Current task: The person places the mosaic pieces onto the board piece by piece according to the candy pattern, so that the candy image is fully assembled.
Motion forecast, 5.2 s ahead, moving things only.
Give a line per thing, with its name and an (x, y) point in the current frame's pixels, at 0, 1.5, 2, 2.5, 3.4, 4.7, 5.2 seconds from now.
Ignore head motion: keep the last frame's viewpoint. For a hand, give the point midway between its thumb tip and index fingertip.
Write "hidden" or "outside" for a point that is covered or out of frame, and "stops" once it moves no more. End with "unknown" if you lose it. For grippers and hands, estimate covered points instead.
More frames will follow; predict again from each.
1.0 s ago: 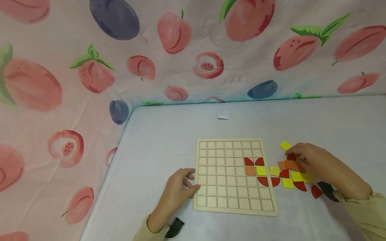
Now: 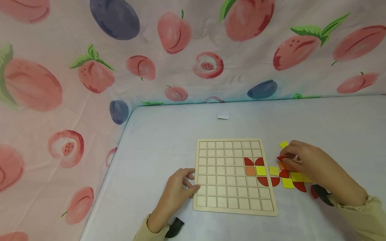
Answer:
red quarter-circle tile: (281, 159) (251, 178) stops
yellow square tile: (274, 171) hidden hidden hidden (274, 171) (265, 166) (253, 162)
right hand: (280, 163) (253, 182) (253, 183) (252, 184) (270, 174) (263, 168) (251, 165)

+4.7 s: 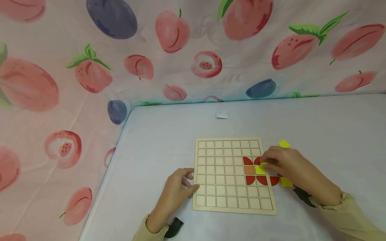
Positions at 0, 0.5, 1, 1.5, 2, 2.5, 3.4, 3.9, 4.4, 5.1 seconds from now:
yellow square tile: (264, 165) (252, 161) (242, 161) (238, 160) stops
right hand: (262, 167) (250, 164) (241, 161) (238, 162) (237, 161) (237, 160) (252, 159) (267, 161) (279, 165) (280, 167)

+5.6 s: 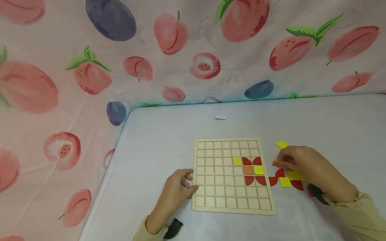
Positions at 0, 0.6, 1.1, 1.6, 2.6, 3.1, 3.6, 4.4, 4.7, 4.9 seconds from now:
orange square tile: (277, 163) (261, 161) (249, 164) (241, 169) (238, 171) stops
right hand: (276, 166) (263, 163) (250, 165) (241, 169) (240, 170) (250, 165) (266, 168) (274, 178) (278, 181) (279, 186)

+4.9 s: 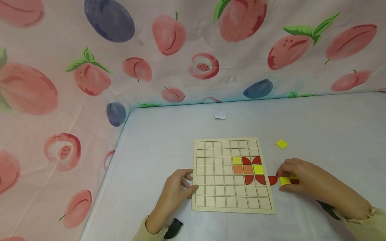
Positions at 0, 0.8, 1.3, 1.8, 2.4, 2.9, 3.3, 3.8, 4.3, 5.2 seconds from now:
yellow square tile: (285, 181) (282, 177) (266, 173) (250, 174) (241, 178) stops
right hand: (278, 185) (277, 178) (265, 173) (249, 173) (240, 178) (239, 179) (237, 179) (243, 175) (261, 171) (286, 174)

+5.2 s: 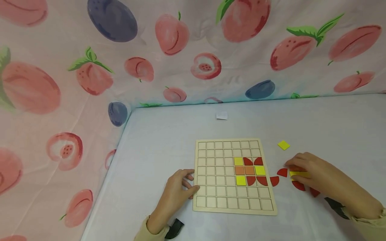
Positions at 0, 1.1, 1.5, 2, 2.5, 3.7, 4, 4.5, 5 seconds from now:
orange square tile: (294, 167) (293, 166) (287, 166) (266, 166) (251, 166) (231, 169) stops
right hand: (287, 176) (289, 170) (284, 169) (263, 169) (249, 167) (229, 168) (229, 170) (230, 170) (244, 168)

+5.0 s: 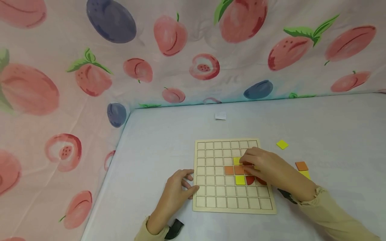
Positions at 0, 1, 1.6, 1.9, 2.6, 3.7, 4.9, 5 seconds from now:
yellow square tile: (294, 175) (294, 175) (294, 175) (293, 174) (284, 169) (248, 161) (228, 161) (228, 162)
right hand: (243, 168) (276, 172) (286, 177) (286, 177) (281, 172) (247, 163) (227, 161) (227, 161)

